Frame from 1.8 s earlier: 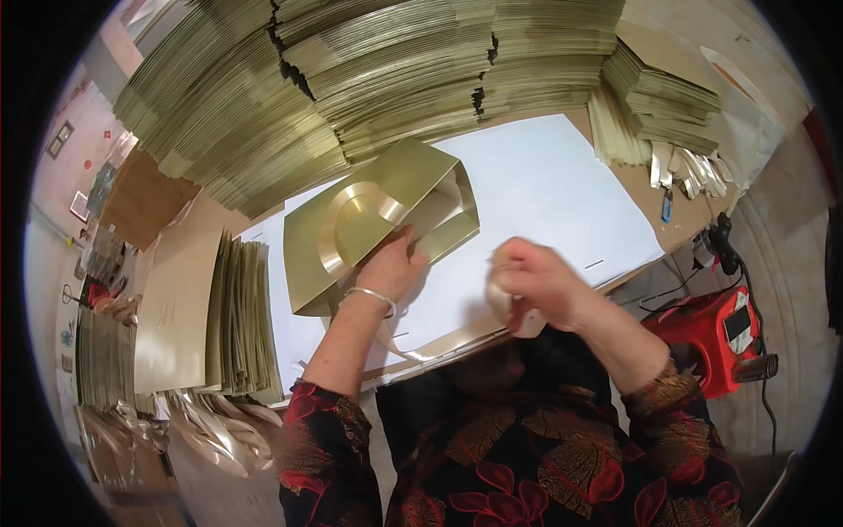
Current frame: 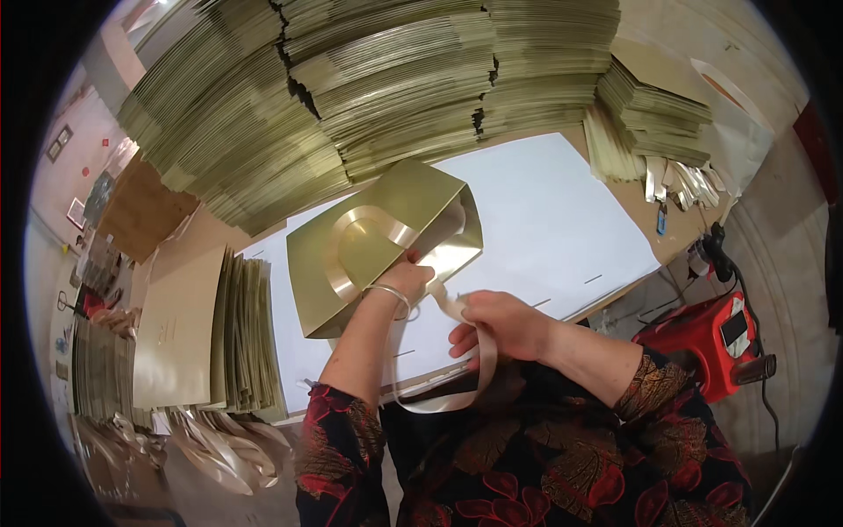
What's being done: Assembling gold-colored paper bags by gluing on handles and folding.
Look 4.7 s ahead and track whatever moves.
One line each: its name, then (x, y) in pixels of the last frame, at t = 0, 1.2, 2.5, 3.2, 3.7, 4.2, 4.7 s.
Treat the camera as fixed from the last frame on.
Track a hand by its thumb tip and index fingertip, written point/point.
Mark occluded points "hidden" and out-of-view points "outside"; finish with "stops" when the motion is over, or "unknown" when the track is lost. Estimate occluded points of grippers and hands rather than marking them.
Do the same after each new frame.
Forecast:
gold paper bag: (382, 245) (368, 264) (380, 254) (386, 257) (380, 259) stops
champagne satin ribbon handle: (448, 403) (459, 396) (459, 396) (459, 396) (461, 393) (470, 393) (473, 391)
black and red hot glue gun: (715, 253) (715, 253) (715, 253) (722, 257) (728, 249) (513, 308) (507, 294)
left hand: (431, 274)/(422, 264) (380, 377)/(383, 369) (407, 313)/(401, 278) (447, 314)/(449, 304) (437, 309)/(427, 280) (428, 286)/(429, 292) (442, 304)/(446, 303)
right hand: (464, 311)/(452, 318) (470, 284)/(469, 277) (479, 267)/(479, 264) (708, 244)/(721, 246) (712, 266)/(719, 251) (542, 362)/(522, 320) (548, 346)/(532, 307)

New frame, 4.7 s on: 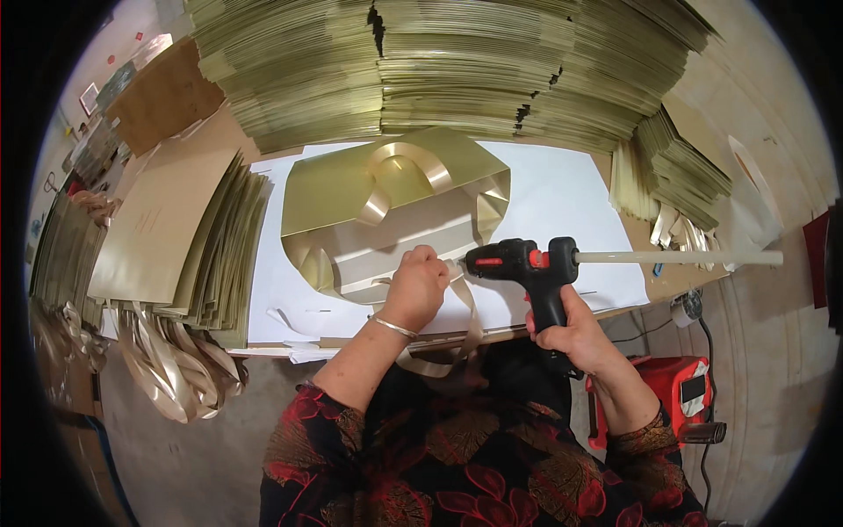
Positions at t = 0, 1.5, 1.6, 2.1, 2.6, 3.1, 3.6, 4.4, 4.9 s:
black and red hot glue gun: (529, 269) (421, 288) (417, 290) (443, 294) (446, 293) (445, 273) (436, 265) (500, 252) (695, 257)
left hand: (439, 273)/(443, 273) (540, 276)/(542, 258) (538, 277)/(539, 268) (356, 310)/(365, 295) (357, 324)/(366, 309) (355, 324)/(364, 308) (358, 328)/(368, 312) (362, 330)/(373, 314) (350, 298)/(347, 287)
right hand: (539, 339)/(531, 298) (458, 347)/(447, 321) (460, 343)/(450, 321) (473, 362)/(455, 313) (479, 360)/(461, 324) (479, 345)/(464, 303) (465, 339)/(451, 297) (524, 307)/(527, 258) (671, 307)/(684, 279)

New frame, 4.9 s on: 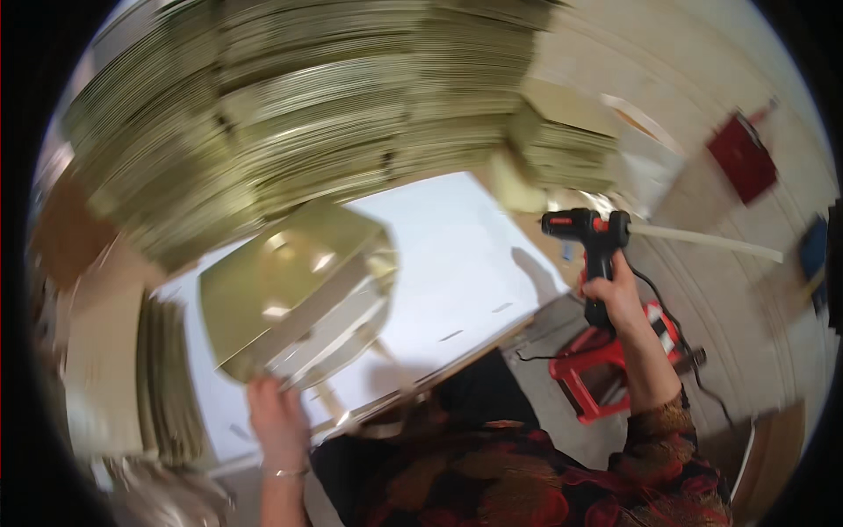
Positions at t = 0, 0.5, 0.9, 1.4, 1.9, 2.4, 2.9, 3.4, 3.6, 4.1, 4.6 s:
gold paper bag: (298, 290) (285, 281) (284, 280) (285, 293) (281, 303) (281, 306) (325, 350) (324, 353) (319, 343) (108, 362) (106, 380)
champagne satin ribbon handle: (379, 428) (376, 433) (380, 433) (379, 429) (379, 444) (374, 429) (374, 450) (377, 439) (384, 439) (180, 497) (165, 490)
black and red hot glue gun: (593, 235) (622, 265) stops
left hand: (287, 394)/(280, 385) (273, 355)/(277, 345) (343, 336)/(337, 305) (390, 342)/(371, 295) (305, 399)/(276, 360) (316, 397)/(291, 360) (364, 472)/(338, 436) (263, 419)/(272, 414) (290, 450)/(273, 426) unknown
right hand: (587, 287)/(591, 256) (620, 281)/(624, 268) (423, 325)/(422, 293) (382, 300)/(389, 296) (384, 301)/(388, 299) (386, 296)/(393, 295) (461, 368)/(456, 340) (400, 334)/(401, 335) (426, 335)/(417, 328) (148, 368)/(150, 354) (279, 421)/(266, 410)

